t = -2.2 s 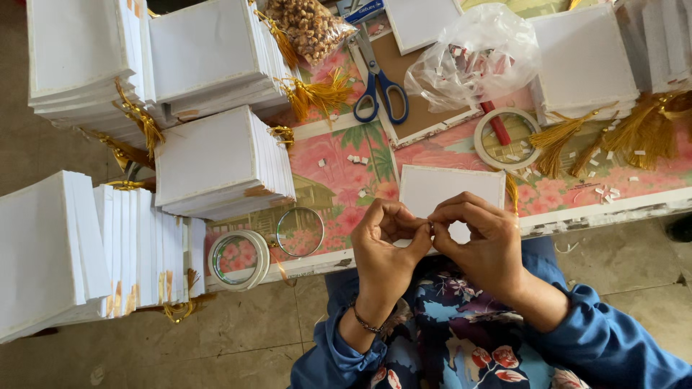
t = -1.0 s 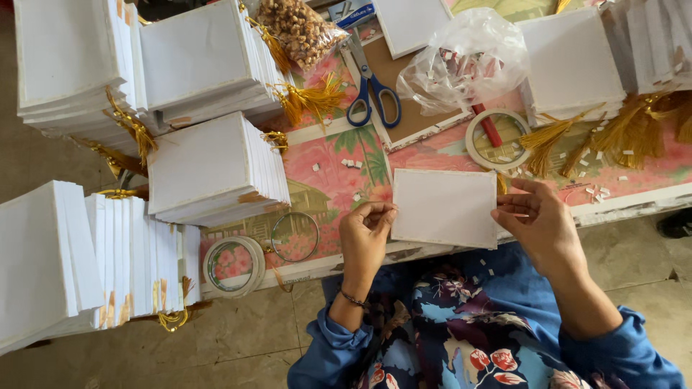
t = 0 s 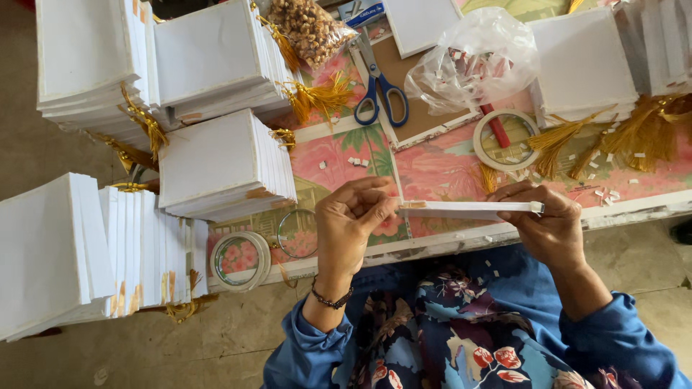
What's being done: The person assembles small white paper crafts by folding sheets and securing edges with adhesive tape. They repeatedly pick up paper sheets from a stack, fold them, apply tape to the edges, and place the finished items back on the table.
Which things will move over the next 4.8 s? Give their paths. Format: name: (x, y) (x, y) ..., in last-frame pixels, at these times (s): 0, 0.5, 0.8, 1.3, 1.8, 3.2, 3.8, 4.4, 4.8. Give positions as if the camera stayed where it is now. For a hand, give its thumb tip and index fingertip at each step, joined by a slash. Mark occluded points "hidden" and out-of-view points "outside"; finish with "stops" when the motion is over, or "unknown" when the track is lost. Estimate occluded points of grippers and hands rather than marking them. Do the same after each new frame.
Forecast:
white card with gold tassel: (470, 210) (476, 207) (477, 207) (476, 206) (475, 205) (481, 203) (600, 58) (581, 67) (581, 67)
left hand: (397, 201)/(389, 183) (398, 201)/(397, 201) (397, 201)/(396, 202) (401, 204)/(395, 204) (398, 195)/(397, 196) (367, 172)/(369, 171) (354, 210)/(359, 204) (278, 98)/(222, 49) (235, 56)/(219, 60)
right hand: (499, 213)/(506, 209) (500, 210)/(507, 207) (500, 211)/(507, 207) (498, 210)/(508, 207) (498, 211)/(505, 207) (516, 203)/(526, 190) (638, 80)/(633, 69) (584, 157)/(580, 158) (562, 187)/(552, 187)

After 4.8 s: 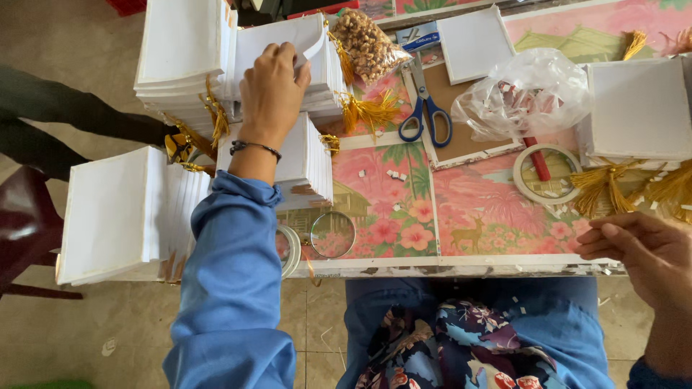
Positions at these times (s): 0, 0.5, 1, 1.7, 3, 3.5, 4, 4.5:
white card with gold tassel: (281, 56) (257, 34) (473, 238) stops
small white adhesive piece: hidden hidden hidden hidden (454, 246) (452, 250) (453, 252) (466, 257)
left hand: (307, 63)/(293, 64) (252, 32)/(239, 10) (505, 284)/(515, 266) (396, 207)/(399, 201) (454, 251)/(449, 246) (449, 255)/(443, 233) (453, 259)/(442, 231) (461, 261)/(450, 234)
right hand: (605, 227)/(594, 225) (544, 235)/(534, 234) (505, 228)/(510, 229) (490, 223)/(529, 208) (459, 248)/(458, 249) (456, 250)/(454, 251) (454, 254)/(456, 255) (481, 253)/(484, 255)

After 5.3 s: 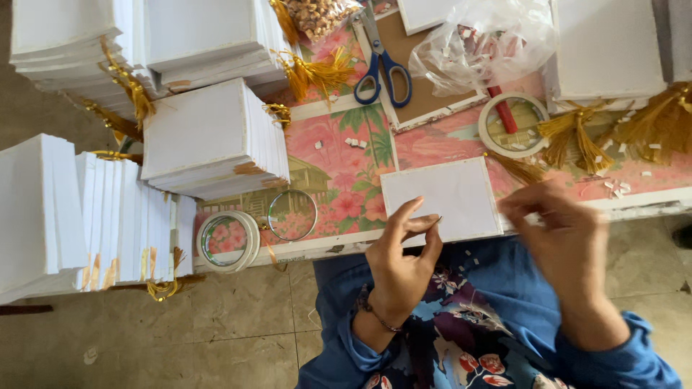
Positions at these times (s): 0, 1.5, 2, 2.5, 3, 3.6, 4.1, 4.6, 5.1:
small white adhesive piece: (440, 219) (514, 179) (505, 188) (502, 190) (502, 188) (503, 190) hidden hidden hidden
left hand: (435, 225)/(420, 201) (403, 219)/(401, 213) (405, 224)/(407, 217) (404, 225)/(406, 220) (401, 228)/(406, 218) (401, 224)/(404, 216) (399, 219)/(400, 210) (311, 148)/(320, 135) (331, 150)/(329, 154)
right hand: (504, 208)/(508, 206) (526, 177)/(523, 183) (509, 183)/(510, 188) (506, 185)/(509, 187) (507, 189)/(511, 191) (501, 192)/(504, 180) (508, 206)/(488, 171) (478, 187)/(465, 174) (473, 185)/(497, 175)

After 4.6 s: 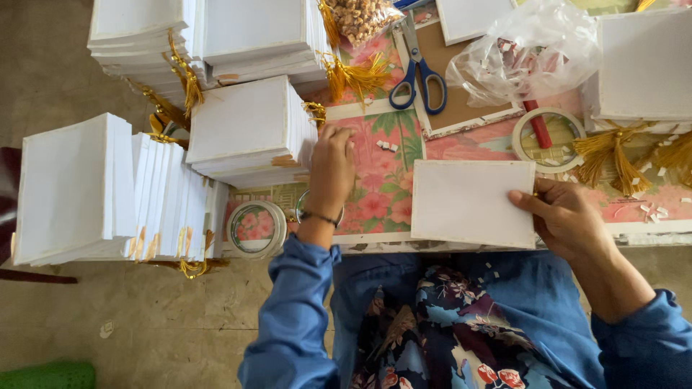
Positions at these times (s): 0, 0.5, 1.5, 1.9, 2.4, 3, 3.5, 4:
small white adhesive piece: (359, 147) (362, 151) (466, 212) (465, 218) (464, 226) (455, 225) (446, 232) (467, 236)
left hand: (347, 144)/(356, 133) (367, 148)/(365, 152) (463, 214)/(456, 208) (463, 221)/(454, 218) (463, 228)/(458, 220) (449, 223)/(453, 221) (441, 227)/(443, 224) (471, 240)/(463, 229)
right hand: (512, 196)/(498, 183) (506, 194)/(532, 186) (471, 212)/(471, 212) (469, 218)/(471, 218) (467, 224)/(468, 226) (497, 216)/(499, 214) (517, 227)/(518, 221) (469, 238)/(471, 238)

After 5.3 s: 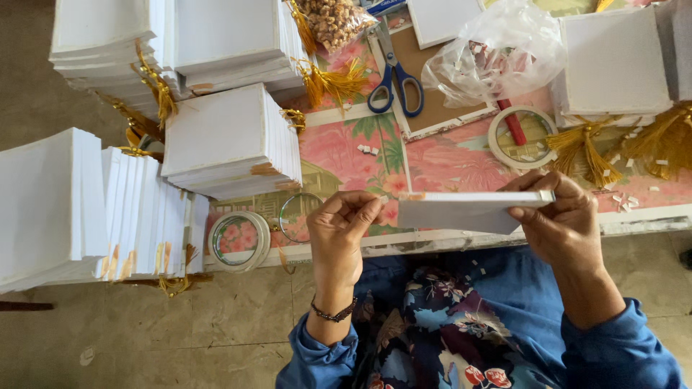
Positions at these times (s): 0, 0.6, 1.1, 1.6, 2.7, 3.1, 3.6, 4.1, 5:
white card with gold tassel: (471, 209) (471, 214) (472, 214) (475, 214) (482, 214) (585, 137) (629, 53) (610, 60) (610, 60)
small white adhesive piece: (385, 199) (395, 204) (399, 206) (400, 207) hidden hidden hidden hidden hidden
left hand: (380, 202)/(377, 202) (391, 206)/(388, 207) (394, 204)/(392, 211) (397, 205)/(392, 210) (404, 209)/(393, 204) (365, 209)/(366, 207) (368, 224)/(370, 227) (315, 188)/(322, 188) (276, 42)/(246, 49)
right hand: (512, 211)/(533, 204) (506, 219)/(526, 219) (506, 218)/(527, 218) (505, 218)/(526, 219) (502, 216)/(503, 210) (626, 162)/(654, 143) (657, 81)/(665, 86) (619, 155)/(609, 159) (538, 195)/(544, 203)

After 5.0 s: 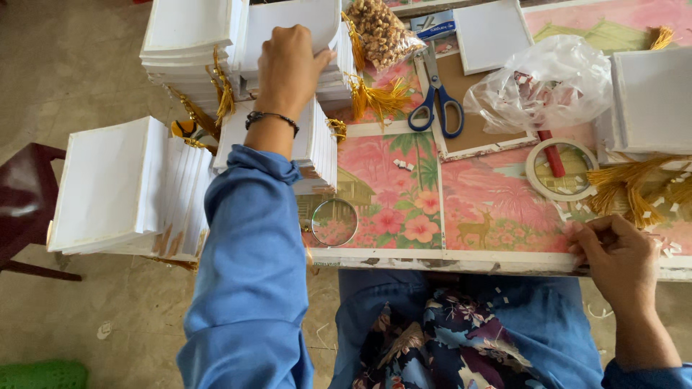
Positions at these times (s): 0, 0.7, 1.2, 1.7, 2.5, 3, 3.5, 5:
white card with gold tassel: (292, 35) (279, 30) (482, 222) stops
small white adhesive piece: hidden (398, 164) (398, 164) (398, 164) (405, 161) (400, 170) (395, 181) (435, 227)
left hand: (334, 55)/(306, 58) (302, 22)/(298, 13) (501, 250)/(513, 216) (391, 164)/(397, 157) (398, 168)/(400, 160) (392, 168)/(391, 166) (396, 180)/(395, 179) (433, 225)/(437, 221)
right hand: (574, 225)/(580, 234) (571, 225)/(578, 236) (552, 230)/(526, 206) (521, 217)/(549, 203) (422, 170)/(419, 165) (410, 165)/(411, 157) (411, 162)/(410, 158) (439, 221)/(439, 226)

